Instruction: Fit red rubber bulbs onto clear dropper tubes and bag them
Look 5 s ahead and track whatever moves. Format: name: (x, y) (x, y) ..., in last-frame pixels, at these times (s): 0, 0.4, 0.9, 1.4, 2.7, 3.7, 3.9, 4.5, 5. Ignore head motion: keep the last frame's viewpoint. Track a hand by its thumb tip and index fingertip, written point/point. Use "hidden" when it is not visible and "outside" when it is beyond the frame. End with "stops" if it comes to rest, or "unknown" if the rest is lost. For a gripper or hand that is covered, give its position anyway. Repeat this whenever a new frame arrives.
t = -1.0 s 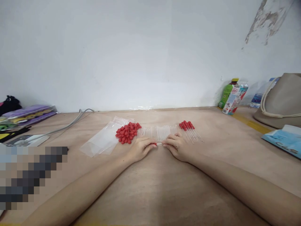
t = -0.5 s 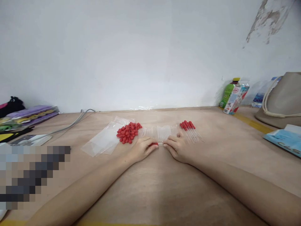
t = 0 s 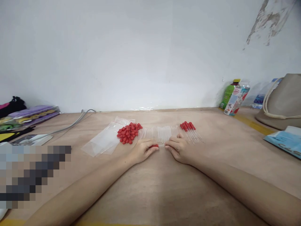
red rubber bulb: (155, 146) (155, 148) (164, 133) (182, 125) (179, 127) stops
clear dropper tube: (163, 146) (163, 148) (172, 135) hidden hidden hidden hidden hidden hidden
clear dropper tube: hidden hidden hidden hidden hidden (160, 148) (161, 148) (165, 138) (164, 142)
left hand: (158, 148)/(159, 148) (159, 149)/(160, 150) (154, 145)/(156, 136) (153, 144)/(154, 139) (152, 142)/(151, 138) (140, 121)/(139, 123) (140, 121)/(139, 123) (155, 142)/(151, 140) (155, 142)/(155, 138)
right hand: (167, 145)/(165, 147) (165, 147)/(167, 152) (174, 136)/(174, 139) (187, 128)/(184, 127) (177, 133)/(179, 135) (164, 148)/(164, 149) (165, 148)/(165, 149) (170, 141)/(166, 139) (168, 144)/(164, 143)

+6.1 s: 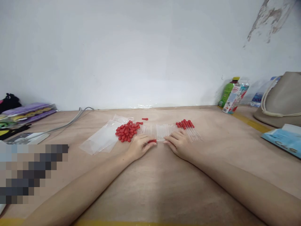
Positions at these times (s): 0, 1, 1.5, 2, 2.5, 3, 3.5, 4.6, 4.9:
red rubber bulb: (153, 141) (154, 145) (154, 144) (181, 119) (180, 124) hidden hidden hidden hidden
clear dropper tube: (162, 141) (161, 145) (161, 145) (186, 125) hidden hidden hidden hidden hidden
red rubber bulb: (145, 119) (145, 119) (145, 119) (145, 119) (145, 119) (145, 119) hidden (152, 138) (151, 138)
left hand: (156, 143)/(158, 141) (158, 148)/(161, 146) (158, 147)/(161, 144) (154, 143)/(156, 133) (154, 144)/(157, 140) (152, 136)/(152, 134) (152, 119)/(152, 116) (151, 140)/(153, 137) (151, 140)/(154, 139)
right hand: (166, 142)/(164, 140) (165, 147)/(161, 147) (163, 146)/(161, 147) (187, 126)/(184, 124) (183, 129)/(181, 131) (180, 131)/(182, 135) (181, 133)/(182, 137) (172, 137)/(169, 136) (170, 140)/(164, 137)

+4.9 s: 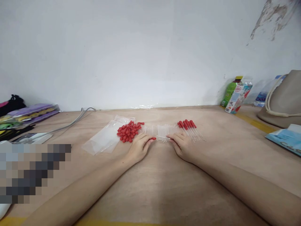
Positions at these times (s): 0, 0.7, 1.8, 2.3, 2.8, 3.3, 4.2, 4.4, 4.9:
red rubber bulb: (153, 139) (154, 143) (154, 145) (155, 148) (157, 148) (168, 123) (183, 121) stops
clear dropper tube: (163, 138) (163, 144) (164, 145) (163, 147) (162, 147) (175, 131) hidden hidden hidden
left hand: (152, 140)/(155, 139) (155, 144)/(158, 144) (159, 148)/(161, 144) (160, 150)/(163, 148) (159, 150)/(163, 147) (154, 144)/(155, 131) (148, 138)/(146, 132) (144, 137)/(140, 133) (141, 124)/(140, 123)
right hand: (172, 141)/(166, 138) (169, 144)/(165, 145) (168, 145)/(166, 145) (166, 147)/(167, 150) (165, 148)/(166, 151) (178, 132)/(179, 136) (180, 130)/(182, 136) stops

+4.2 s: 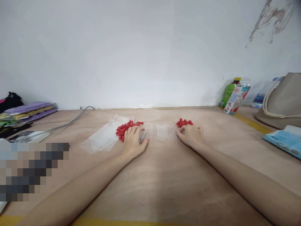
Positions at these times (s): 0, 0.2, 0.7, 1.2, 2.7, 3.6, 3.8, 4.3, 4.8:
red rubber bulb: (140, 123) (140, 123) (140, 123) (142, 123) (152, 138) (153, 145) (153, 146) (155, 144) (190, 120)
clear dropper tube: hidden hidden hidden (171, 130) (161, 140) (162, 145) (161, 146) (164, 144) (195, 128)
left hand: (147, 138)/(145, 131) (143, 137)/(139, 132) (140, 123)/(139, 123) (145, 122)/(144, 121) (154, 140)/(156, 138) (158, 147)/(160, 146) (158, 148)/(160, 147) (155, 145)/(156, 135) (153, 145)/(155, 138)
right hand: (179, 130)/(181, 136) (179, 131)/(181, 137) (179, 131)/(180, 136) (173, 131)/(173, 133) (166, 142)/(164, 143) (166, 144)/(165, 147) (165, 145)/(166, 149) (167, 143)/(167, 145) (193, 126)/(194, 129)

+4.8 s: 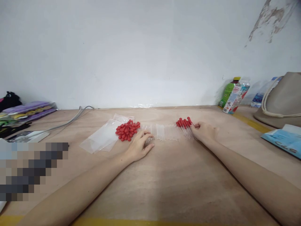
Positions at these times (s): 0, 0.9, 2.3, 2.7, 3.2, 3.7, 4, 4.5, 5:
red rubber bulb: hidden hidden (153, 135) (152, 136) (154, 143) (155, 144) (153, 144) (154, 146) (162, 132)
clear dropper tube: hidden hidden (164, 135) (162, 138) (162, 142) (162, 143) (162, 143) (161, 145) (171, 136)
left hand: (152, 144)/(155, 138) (135, 129)/(134, 126) (150, 136)/(154, 133) (154, 138)/(155, 136) (156, 143)/(158, 144) (157, 145)/(159, 146) (158, 146)/(159, 144) (158, 148)/(161, 145) (155, 143)/(156, 133)
right hand: (192, 125)/(194, 129) (180, 133)/(182, 138) (169, 138)/(165, 137) (166, 140)/(164, 141) (167, 142)/(164, 143) (168, 141)/(164, 142) (166, 143)/(165, 145) (163, 144)/(165, 151) (172, 134)/(174, 139)

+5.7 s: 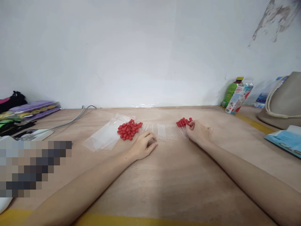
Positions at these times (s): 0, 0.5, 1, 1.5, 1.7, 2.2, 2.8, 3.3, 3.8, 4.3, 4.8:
red rubber bulb: hidden hidden hidden hidden (139, 123) (150, 129) (154, 137) (155, 144) (152, 139) (153, 143) (153, 142)
clear dropper tube: hidden hidden hidden (166, 132) (160, 142) (160, 145) (161, 139) (162, 144) (161, 140) (162, 143) (162, 142)
left hand: (156, 143)/(157, 142) (156, 144)/(157, 143) (141, 126)/(141, 125) (140, 126)/(141, 126) (139, 124)/(139, 124) (151, 130)/(151, 126) (155, 139)/(157, 137) (157, 145)/(161, 144) (156, 142)/(157, 138) (157, 145)/(159, 143) (158, 143)/(159, 141)
right hand: (188, 126)/(190, 127) (180, 129)/(183, 133) (181, 129)/(181, 131) (171, 134)/(174, 136) (167, 143)/(170, 144) (162, 144)/(164, 145) (165, 141)/(162, 142) (166, 143)/(162, 145) (167, 141)/(165, 141) (166, 142)/(167, 147) (165, 143)/(166, 147)

